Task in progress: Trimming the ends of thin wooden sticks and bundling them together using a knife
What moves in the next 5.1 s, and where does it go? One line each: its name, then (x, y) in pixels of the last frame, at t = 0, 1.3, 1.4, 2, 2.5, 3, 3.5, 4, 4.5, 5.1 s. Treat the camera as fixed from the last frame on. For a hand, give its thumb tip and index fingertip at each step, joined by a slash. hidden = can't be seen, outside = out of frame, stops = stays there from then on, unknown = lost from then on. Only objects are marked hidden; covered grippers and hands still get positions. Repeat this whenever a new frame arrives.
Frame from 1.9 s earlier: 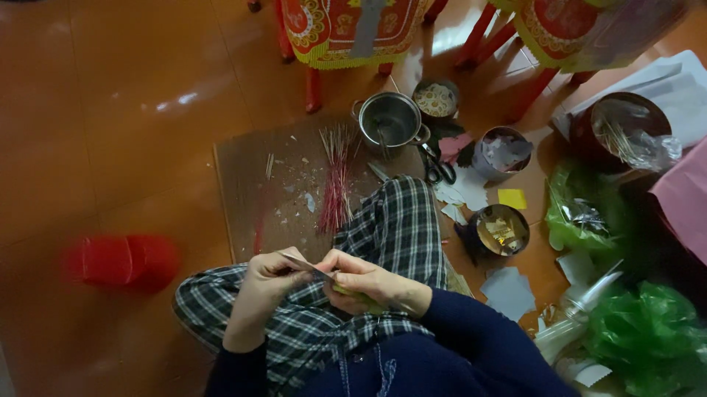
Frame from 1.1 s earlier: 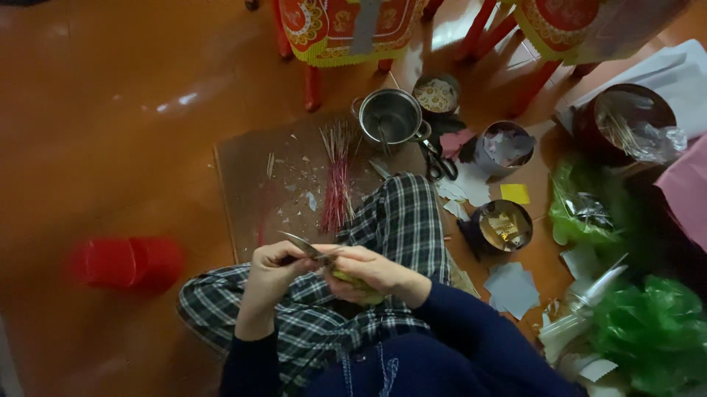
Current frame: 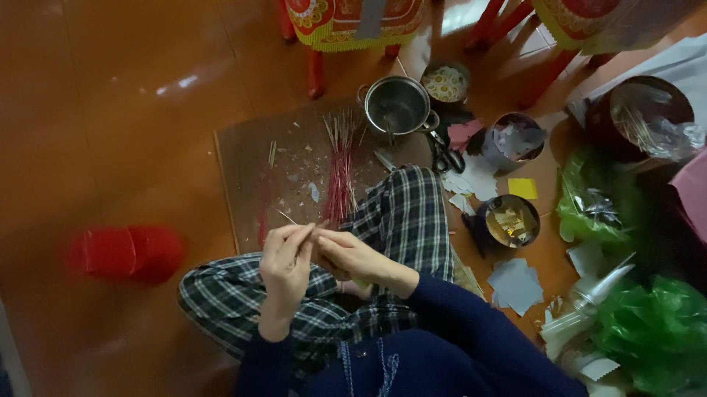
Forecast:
knife with green handle: (324, 254) (377, 176) (375, 174) (376, 183) (373, 185) (374, 184) (360, 200) (332, 239) (333, 247) (329, 260)
thin red wooden stick: (303, 229) (335, 152) hidden hidden hidden hidden hidden hidden hidden hidden
thin red wooden stick: hidden hidden hidden hidden (270, 182) (261, 184) (270, 168) (281, 204) (281, 231) (298, 244)
left hand: (312, 233)/(312, 223) (337, 148)/(333, 147) (317, 155)/(312, 153) (267, 195)/(265, 198) (268, 197)/(264, 200) (264, 197)/(263, 199) (286, 182)/(285, 181) (254, 182)/(255, 178) (274, 216)/(278, 218) (300, 231)/(302, 238)
right hand: (318, 240)/(307, 253) (380, 167)/(361, 164) (378, 166)/(358, 162) (377, 172)/(362, 168) (372, 173)/(356, 168) (373, 173)/(360, 174) (343, 203)/(342, 199) (321, 254)/(321, 254) (339, 238)/(310, 217) (332, 253)/(297, 231)

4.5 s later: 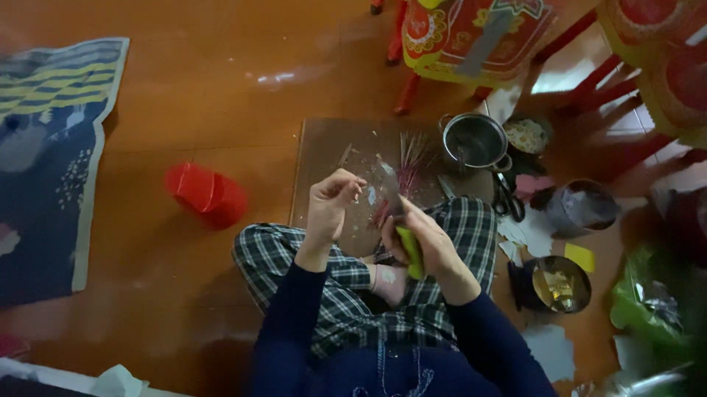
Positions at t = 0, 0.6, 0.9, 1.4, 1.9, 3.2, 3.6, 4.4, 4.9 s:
knife with green handle: (401, 223) (397, 229) (399, 229) (403, 235) (405, 237) (407, 251) (411, 240) (405, 238) (403, 240)
thin red wooden stick: (361, 196) (374, 209) (375, 209) (381, 211) (381, 212) (392, 234) (391, 224) stops
left hand: (359, 182)/(361, 185) (378, 201)/(376, 208) (379, 204)/(375, 210) (384, 204)/(378, 213) (379, 211)/(373, 216) (396, 231)/(389, 237) (396, 224)/(392, 224) (383, 231)/(382, 234) (382, 230)/(382, 228)
right hand: (409, 216)/(389, 192) (403, 223)/(378, 197) (404, 223)/(383, 197) (407, 226)/(383, 206) (409, 228)/(382, 211) (412, 247)/(404, 237) (418, 233)/(396, 217) (411, 231)/(391, 208) (410, 230)/(391, 209)

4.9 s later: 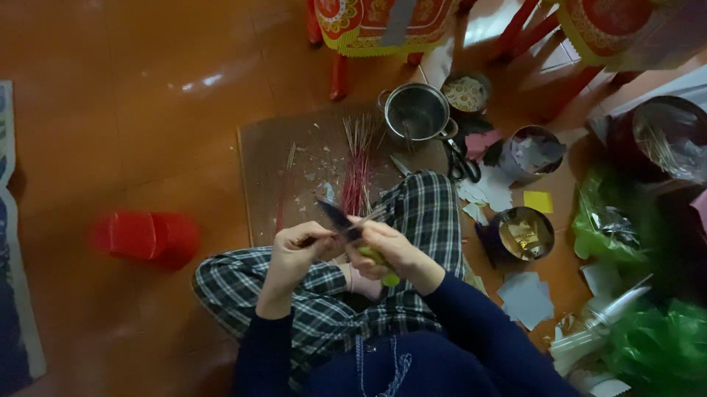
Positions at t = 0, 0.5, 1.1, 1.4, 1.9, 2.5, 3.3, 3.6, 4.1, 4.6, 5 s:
knife with green handle: (359, 243) (352, 248) (354, 242) (350, 234) (349, 252) (343, 241) (364, 202) (367, 203) (361, 208) (343, 225) (353, 245)
thin red wooden stick: (340, 232) (347, 230) (363, 223) (324, 225) (247, 237) (281, 191) (349, 158) (350, 159) hidden hidden hidden
thin red wooden stick: hidden hidden hidden hidden hidden hidden hidden hidden (283, 187) (302, 184) (308, 212)
left hand: (335, 238)/(335, 236) (347, 237)/(346, 239) (338, 239)/(336, 240) (326, 224)/(318, 213) (273, 225)/(275, 228) (281, 200)/(286, 196) (264, 204)/(257, 193) (283, 210)/(273, 205) (269, 210)/(274, 212) (317, 209)/(308, 198) (279, 179)/(281, 172)
right hand: (364, 230)/(340, 214) (357, 235)/(332, 219) (361, 230)/(331, 212) (351, 215)/(326, 214) (330, 228)/(325, 219) (329, 248)/(335, 254) (350, 192)/(349, 195) (352, 192)/(353, 191) (347, 202)/(345, 200) (326, 232)/(326, 230) (336, 251)/(340, 254)

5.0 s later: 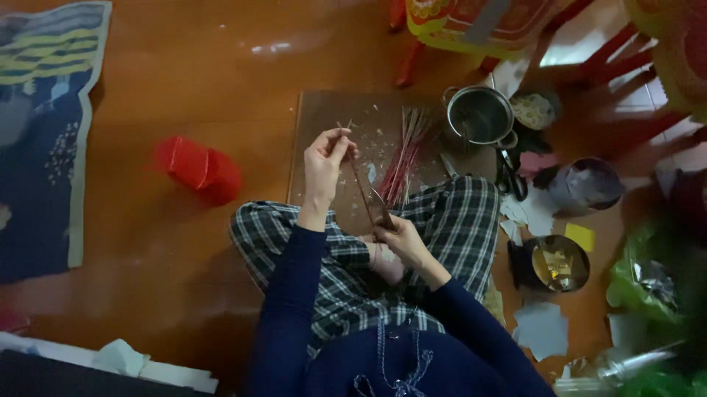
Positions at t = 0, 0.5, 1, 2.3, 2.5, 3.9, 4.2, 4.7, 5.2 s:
knife with green handle: (389, 225) (402, 204) (392, 186) (391, 224) (392, 223) (391, 223) (395, 223) (391, 222) (369, 219)
thin red wooden stick: (358, 180) (374, 181) (374, 185) (369, 205) (373, 202) (377, 206) (383, 208) (388, 207) (338, 201)
left hand: (345, 138)/(349, 132) (376, 167)/(380, 166) (377, 180)/(380, 178) (375, 195)/(370, 205) (377, 198)/(372, 205) (384, 206)/(378, 210) (389, 208)/(384, 210) (397, 207)/(393, 213) (355, 204)/(357, 198)
right hand: (371, 227)/(374, 231) (403, 202)/(392, 165) (391, 198)/(388, 166) (398, 221)/(372, 191) (397, 223)/(376, 196) (395, 219)/(380, 194) (403, 220)/(386, 195) (398, 218)/(382, 197) (364, 209)/(358, 191)

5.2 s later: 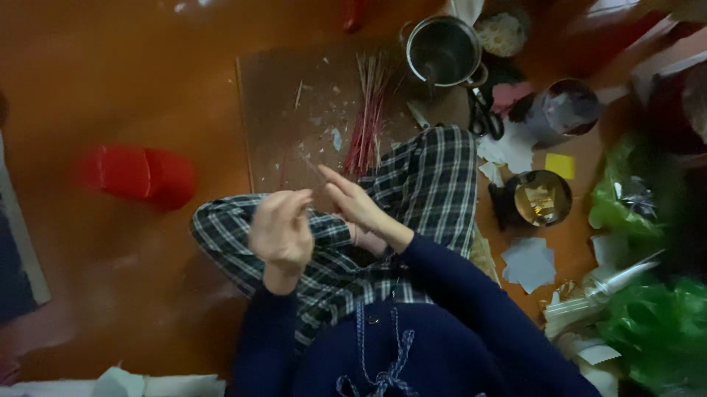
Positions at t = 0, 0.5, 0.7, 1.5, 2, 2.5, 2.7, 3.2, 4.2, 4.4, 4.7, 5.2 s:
knife with green handle: (335, 198) (336, 203) (342, 190) (366, 140) (346, 168) (343, 188) (346, 203) (327, 193) (336, 205) (345, 210) (349, 208) (353, 204)
thin red wooden stick: (287, 200) (285, 160) (349, 109) hidden hidden hidden hidden hidden hidden hidden hidden hidden
thin red wooden stick: hidden hidden hidden (292, 124) (271, 106) (280, 132) (279, 166) (292, 176) (298, 184) (306, 189) (317, 190) (325, 190)
left hand: (308, 200)/(309, 191) (270, 139)/(270, 134) (273, 145)/(262, 138) (286, 161)/(284, 160) (303, 150)/(300, 148) (297, 155)/(293, 149) (229, 128)/(236, 122) (289, 163)/(292, 172) (306, 179)/(301, 190) (315, 185)/(307, 195) (319, 188)/(315, 196) (322, 193)/(319, 196)
right hand: (327, 190)/(317, 170) (332, 206)/(328, 202) (356, 155)/(356, 154) (352, 140)/(360, 122) (329, 173)/(329, 169) (326, 201)/(328, 197) (331, 214)/(332, 216) (332, 187)/(302, 162) (337, 203)/(304, 171) (347, 204)/(319, 186) (351, 204)/(332, 188) (357, 198)/(333, 181)

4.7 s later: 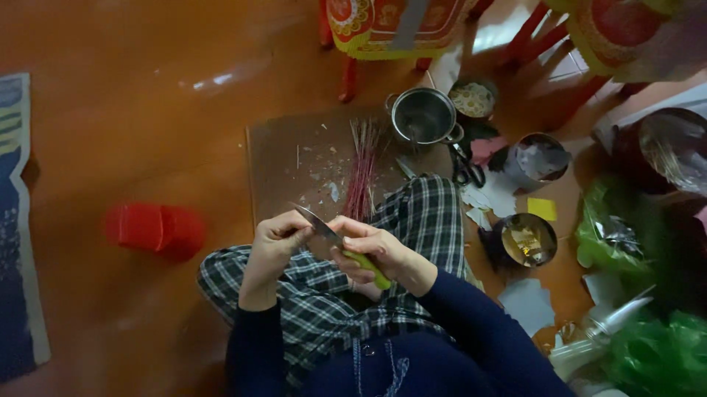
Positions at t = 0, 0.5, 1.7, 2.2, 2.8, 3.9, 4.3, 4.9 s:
knife with green handle: (342, 246) (345, 242) (333, 240) (331, 244) (322, 235) (347, 213) (356, 231) (347, 223)
thin red wooden stick: (315, 232) (322, 230) (332, 224) (312, 220) (271, 202) hidden hidden hidden
thin red wooden stick: hidden hidden (294, 181) (294, 181) (294, 181) (317, 182) (306, 195) (313, 210)
left hand: (316, 230)/(313, 237) (319, 234)/(317, 237) (327, 238)/(323, 239) (312, 222)/(314, 218) (266, 188)/(268, 190) (324, 198)/(324, 199) (291, 174)/(291, 166) (302, 197)/(306, 194)
right hand: (344, 242)/(327, 228) (348, 236)/(328, 222) (338, 231)/(327, 245) (324, 232)/(307, 226) (314, 244)/(314, 246) (334, 220)/(332, 215) (341, 245)/(346, 245) (352, 220)/(329, 206)

